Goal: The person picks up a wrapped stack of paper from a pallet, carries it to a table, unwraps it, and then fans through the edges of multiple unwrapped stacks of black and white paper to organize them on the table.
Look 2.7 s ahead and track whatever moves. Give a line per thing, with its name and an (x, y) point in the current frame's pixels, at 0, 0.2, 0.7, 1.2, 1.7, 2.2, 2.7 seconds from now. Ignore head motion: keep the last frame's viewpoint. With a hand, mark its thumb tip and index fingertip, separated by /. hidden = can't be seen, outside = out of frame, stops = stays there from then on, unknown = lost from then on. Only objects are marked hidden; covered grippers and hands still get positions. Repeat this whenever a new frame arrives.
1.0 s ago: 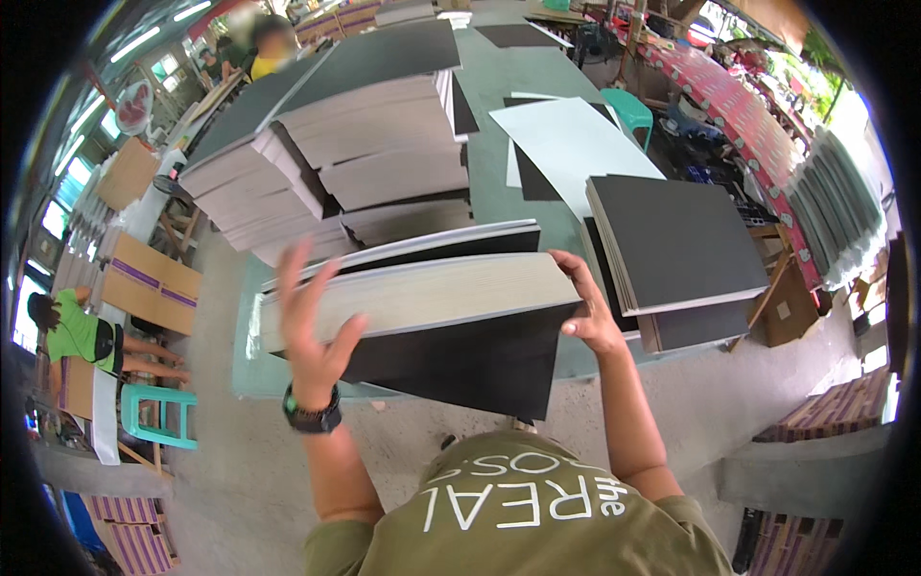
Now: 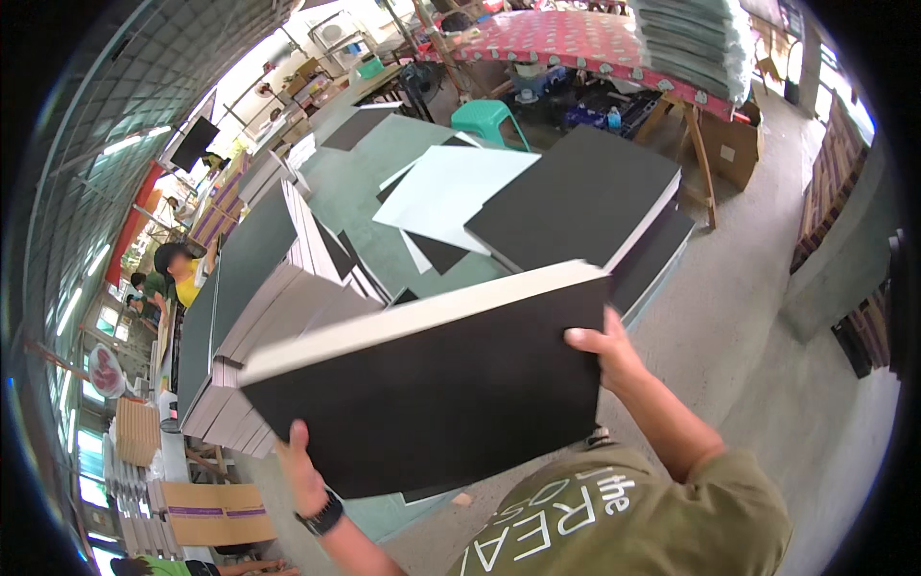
thick paper stack with black cover: (432, 386) (539, 240) (604, 201) (581, 193) stops
thin stack of black and white sheets: (392, 374) (392, 374) (392, 374) (398, 399) (478, 430) (433, 400) (403, 418)
loose black paper sheets: (503, 435) (503, 435) (503, 435) (503, 435) (538, 340) hidden hidden
left hand: (301, 416)/(295, 402) (398, 167)/(392, 196) (526, 122)/(506, 131) (317, 432)/(305, 445) (404, 453)/(386, 451) (363, 461)/(363, 449) (364, 481)/(361, 477)
right hand: (571, 329)/(574, 294) (691, 237)/(668, 233) (692, 194)/(674, 202) (536, 370)/(527, 355) (549, 402)/(555, 371) (508, 397)/(520, 367) (444, 383)/(453, 332)

